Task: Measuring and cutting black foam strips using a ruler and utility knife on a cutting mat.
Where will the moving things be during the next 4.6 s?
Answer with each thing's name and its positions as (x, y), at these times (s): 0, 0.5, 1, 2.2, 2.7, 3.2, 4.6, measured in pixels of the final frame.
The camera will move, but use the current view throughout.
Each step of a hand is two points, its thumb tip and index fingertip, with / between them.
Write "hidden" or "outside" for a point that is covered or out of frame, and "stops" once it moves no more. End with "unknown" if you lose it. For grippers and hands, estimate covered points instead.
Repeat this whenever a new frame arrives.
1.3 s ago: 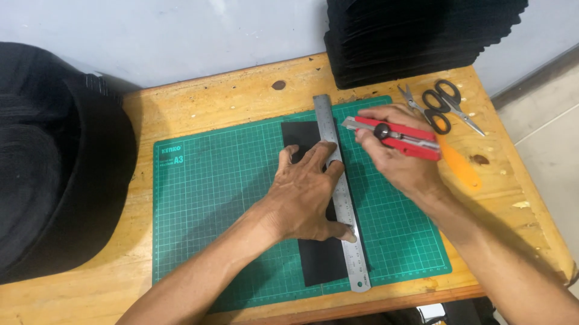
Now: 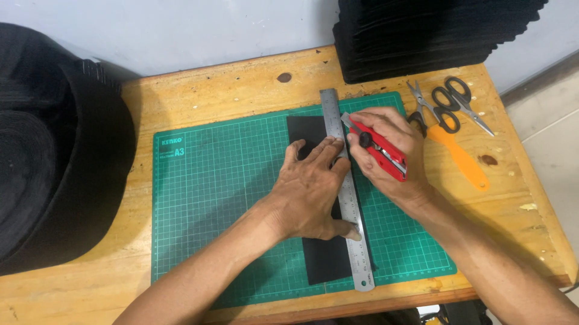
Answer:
red utility knife: (375, 147) (377, 154) (379, 162) (386, 191) (384, 210) (386, 227) (398, 275)
right hand: (350, 135)/(350, 117) (351, 142)/(350, 123) (352, 149)/(350, 132) (358, 175)/(357, 159) (359, 190)/(358, 172) (359, 203)/(358, 187) (397, 245)/(376, 228)

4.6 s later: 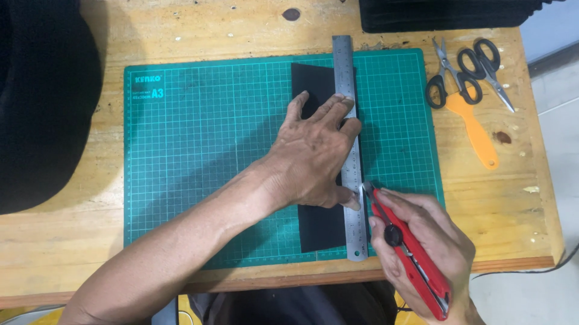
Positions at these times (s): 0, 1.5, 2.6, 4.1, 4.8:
red utility knife: (404, 250) (401, 294) (420, 119) (385, 117) (391, 132)
right hand: (408, 219)/(385, 199) (376, 257)/(372, 235) (386, 108)/(395, 76) (363, 103)/(367, 69) (368, 121)/(371, 89)

